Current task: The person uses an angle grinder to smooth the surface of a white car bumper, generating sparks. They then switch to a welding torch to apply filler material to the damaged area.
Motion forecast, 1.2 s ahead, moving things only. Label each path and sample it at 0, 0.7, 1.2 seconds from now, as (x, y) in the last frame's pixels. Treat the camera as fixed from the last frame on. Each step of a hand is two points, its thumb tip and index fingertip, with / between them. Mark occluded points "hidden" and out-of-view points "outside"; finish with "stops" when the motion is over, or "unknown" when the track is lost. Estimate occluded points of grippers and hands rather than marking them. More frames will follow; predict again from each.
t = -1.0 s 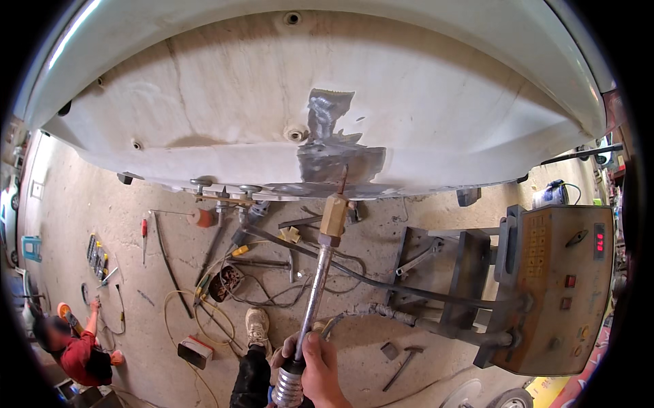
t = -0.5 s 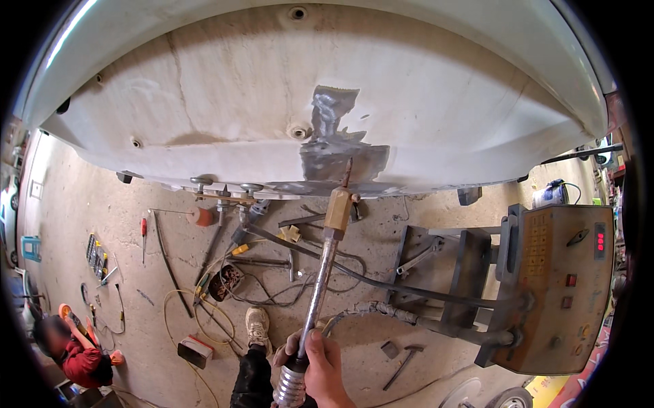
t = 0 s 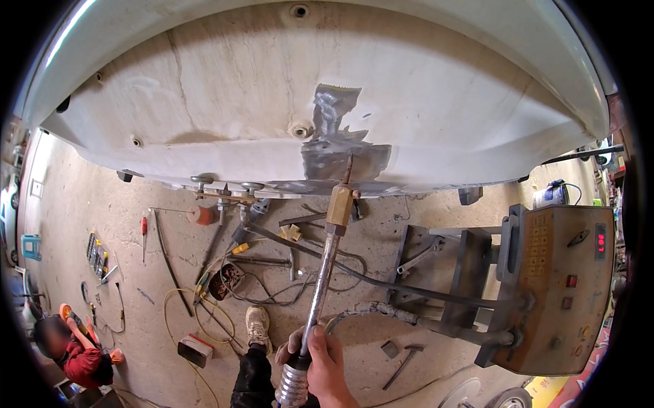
right hand: (317, 330)/(293, 341) (321, 332)/(299, 350) (315, 341)/(290, 355)

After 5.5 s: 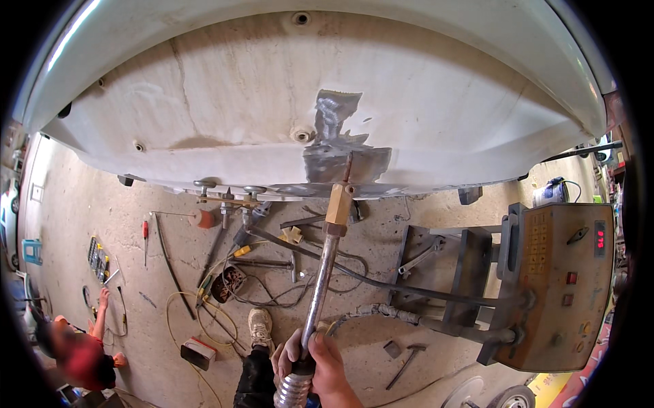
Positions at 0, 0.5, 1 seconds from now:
right hand: (322, 336)/(294, 357) (326, 322)/(299, 347) (334, 330)/(310, 360)

